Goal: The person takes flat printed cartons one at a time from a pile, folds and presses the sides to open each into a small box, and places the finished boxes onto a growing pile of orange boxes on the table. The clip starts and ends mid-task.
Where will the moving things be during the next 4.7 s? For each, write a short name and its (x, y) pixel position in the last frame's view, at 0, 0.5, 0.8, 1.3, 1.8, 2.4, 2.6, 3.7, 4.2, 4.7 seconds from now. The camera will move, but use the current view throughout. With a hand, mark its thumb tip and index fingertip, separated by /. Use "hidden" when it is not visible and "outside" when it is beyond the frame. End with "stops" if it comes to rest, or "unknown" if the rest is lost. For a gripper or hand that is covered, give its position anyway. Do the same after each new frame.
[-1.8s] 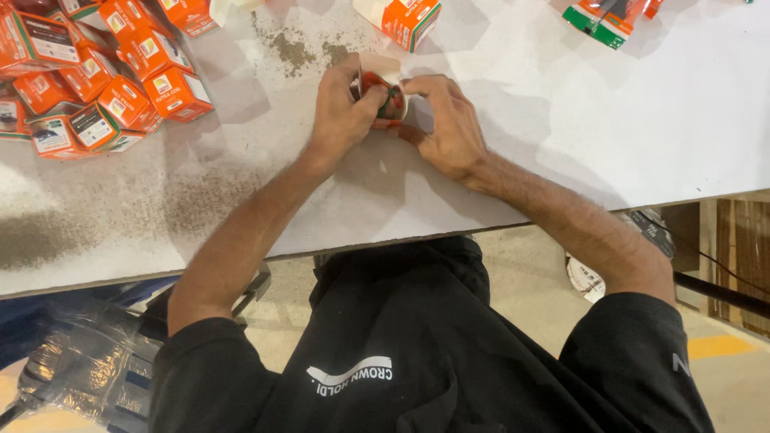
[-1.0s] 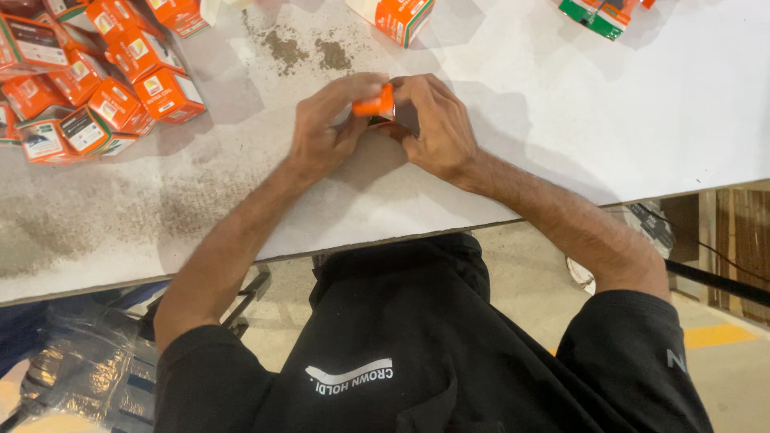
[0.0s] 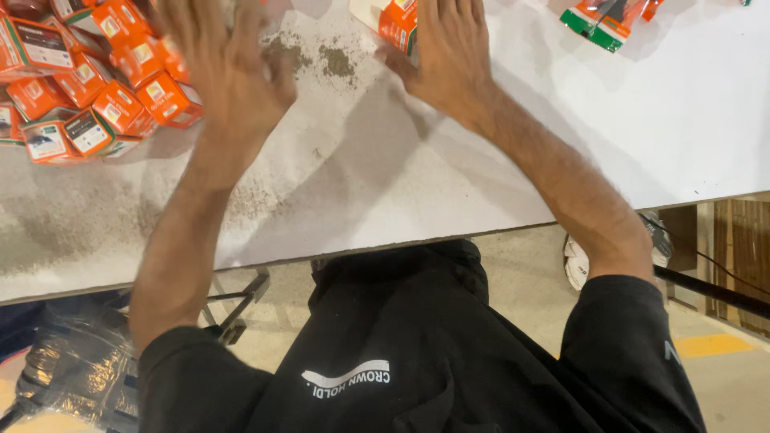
orange printed carton: (261, 74) (184, 47) stops
orange printed carton: (399, 24) (406, 60) (402, 93) (396, 97) (385, 99) (393, 107) (392, 107) (207, 94) stops
orange printed carton: hidden hidden hidden hidden hidden hidden hidden (420, 70) (359, 26) (377, 44)
orange and green plastic pouch: hidden hidden (326, 49) (397, 110) hidden hidden hidden hidden hidden hidden
right hand: (386, 57)/outside (418, 97)/(437, 30) (399, 129)/(411, 75) (394, 135)/(402, 92) (395, 136)/(403, 94) (403, 130)/(412, 107) (403, 128)/(423, 100) (415, 87)/(445, 16) (376, 113)/(412, 17) (368, 62)/(371, 25)

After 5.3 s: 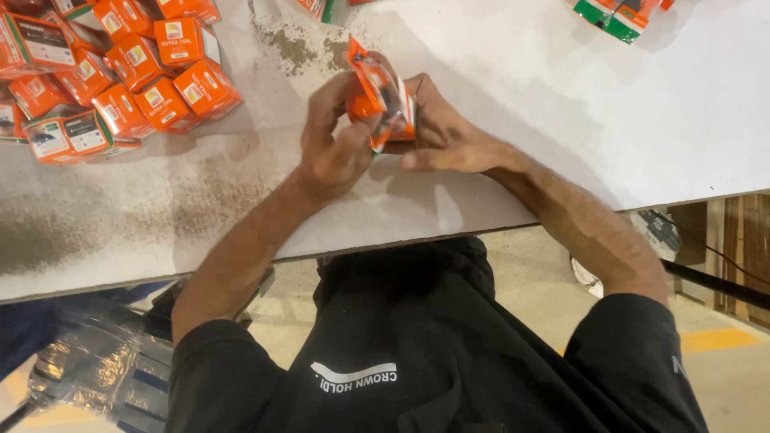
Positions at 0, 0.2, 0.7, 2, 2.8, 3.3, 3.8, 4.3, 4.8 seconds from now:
orange printed carton: (395, 123) (390, 116) (388, 114) (379, 111) (390, 119) (187, 70) (170, 70) stops
orange and green plastic pouch: (378, 94) (392, 117) (391, 123) hidden hidden hidden hidden hidden hidden
orange and green plastic pouch: hidden hidden hidden hidden hidden hidden hidden (335, 24) (400, 110)
left hand: (385, 119)/(377, 116) (391, 139)/(386, 135) (397, 130)/(391, 116) (372, 111)/(373, 89) (389, 145)/(372, 142) (193, 78)/(168, 31) (385, 29)/(367, 2) (326, 27)/(338, 12) (401, 118)/(399, 101)
right hand: (403, 146)/(387, 100) (390, 158)/(390, 103) (398, 150)/(396, 98) (397, 138)/(391, 103) (404, 136)/(425, 110) (387, 137)/(402, 81) (391, 124)/(424, 46) (400, 124)/(407, 75) (399, 133)/(402, 89)

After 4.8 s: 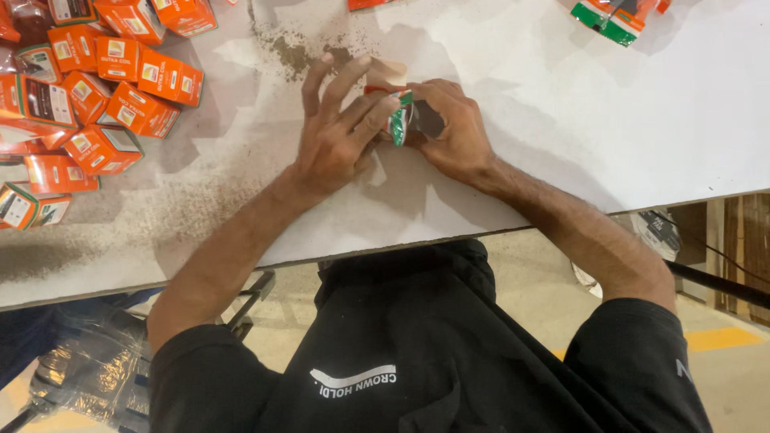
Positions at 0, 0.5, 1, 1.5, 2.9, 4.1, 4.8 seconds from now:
orange printed carton: (387, 99) (386, 103) (384, 109) (390, 110) (208, 66) stops
orange printed carton: hidden hidden hidden (330, 18) (420, 88) (396, 105) (396, 108)
orange and green plastic pouch: hidden hidden hidden hidden (391, 8) (399, 106) hidden
left hand: (400, 122)/(398, 105) (382, 96)/(379, 75) (372, 102)/(383, 91) (384, 128)/(384, 115) (367, 17)/(375, 4) (394, 98)/(380, 60) (403, 114)/(397, 91)
right hand: (397, 137)/(400, 93) (397, 139)/(414, 79) (397, 136)/(391, 99) (404, 134)/(418, 107) (421, 124)/(428, 69) (401, 139)/(410, 89) (408, 135)/(409, 113)

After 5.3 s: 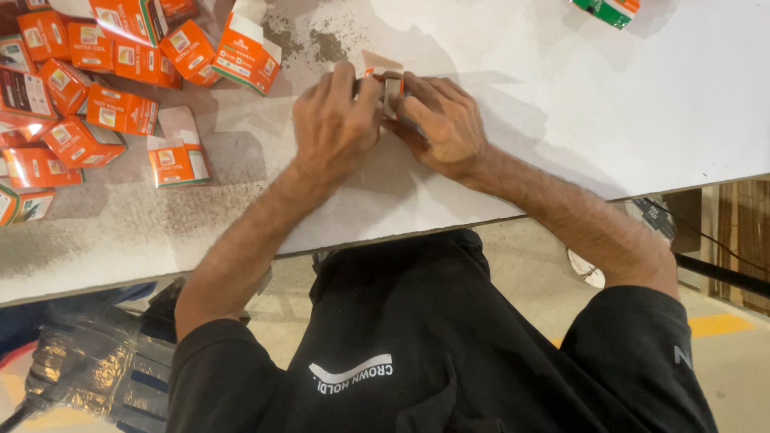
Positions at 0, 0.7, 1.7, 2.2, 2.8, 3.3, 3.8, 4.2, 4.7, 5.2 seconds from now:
orange printed carton: (384, 89) (389, 103) (357, 120) (151, 109) stops
orange printed carton: hidden hidden (373, 3) (423, 16) (405, 89) (389, 95) (387, 85) (386, 91) (393, 91) (384, 99)
orange and green plastic pouch: hidden hidden hidden hidden (342, 62) (388, 100) (390, 86) hidden hidden hidden
left hand: (377, 100)/(370, 92) (389, 134)/(387, 103) (349, 141)/(351, 132) unknown
right hand: (392, 125)/(400, 105) (400, 123)/(419, 85) (378, 136)/(373, 69) (401, 47)/outside (412, 123)/(416, 71) (397, 133)/(405, 83) (400, 124)/(412, 75) (401, 120)/(396, 88) (406, 117)/(421, 86) (399, 119)/(413, 69)

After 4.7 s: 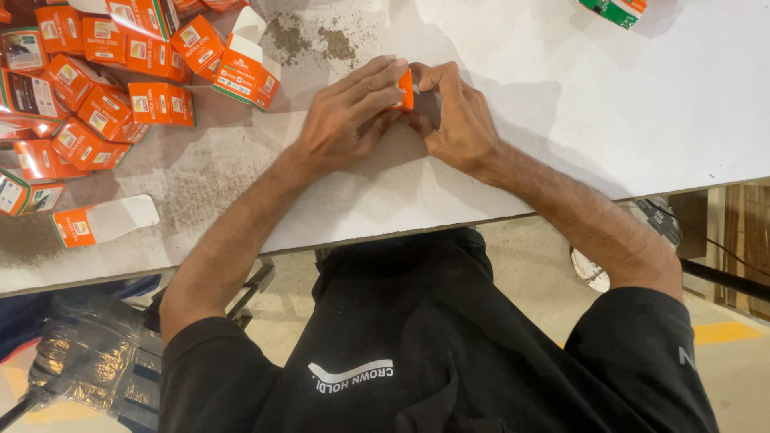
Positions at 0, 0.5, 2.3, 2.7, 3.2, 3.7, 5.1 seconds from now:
orange printed carton: (399, 89) (387, 97) (162, 103) stops
orange printed carton: (248, 72) (248, 72) (419, 71) (404, 87) (411, 87) (396, 89) (389, 94)
orange and green plastic pouch: hidden hidden outside (409, 83) (408, 85) (331, 31) (384, 97)
left hand: (393, 112)/(394, 90) (380, 111)/(376, 101) outside (408, 120)/(399, 102) (407, 108)/(401, 91) (352, 75)/(317, 27) (357, 94)/(380, 82)
right hand: (412, 116)/(427, 85) (405, 118)/(419, 68) (405, 113)/(419, 55) (404, 129)/(407, 83) (404, 122)/(412, 65) (397, 123)/(412, 69) (402, 127)/(397, 92)

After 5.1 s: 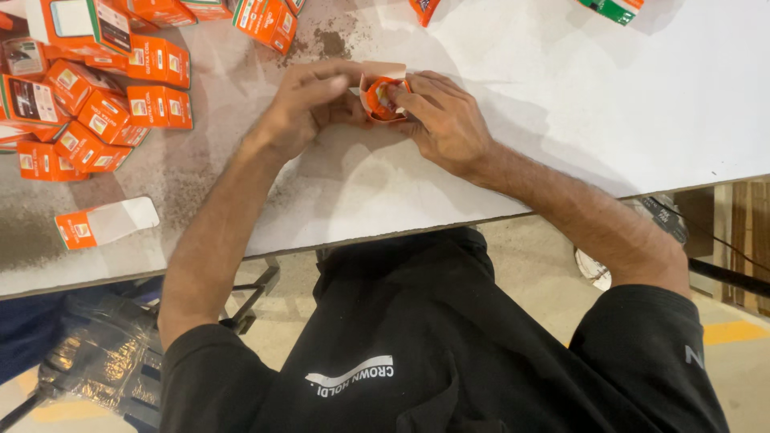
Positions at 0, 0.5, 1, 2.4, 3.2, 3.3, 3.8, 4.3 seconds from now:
orange printed carton: (384, 94) (389, 106) (393, 95) (194, 97) stops
orange printed carton: (266, 22) (266, 22) (266, 22) hidden (412, 83) (410, 86) (406, 80) (396, 79)
orange and green plastic pouch: hidden hidden hidden hidden (367, 1) (352, 47) (410, 94) (402, 95)
left hand: (353, 94)/(376, 82) (386, 127)/(396, 94) (394, 116)/(381, 108) (291, 5)/outside (371, 8)/outside (359, 68)/(349, 42) (401, 101)/(405, 95) (396, 77)/(399, 56)
right hand: (400, 127)/(394, 92) (409, 127)/(413, 91) (406, 122)/(409, 90) (391, 118)/(397, 72) (406, 119)/(418, 69) (409, 125)/(419, 77) (406, 123)/(413, 72) (407, 123)/(420, 69)

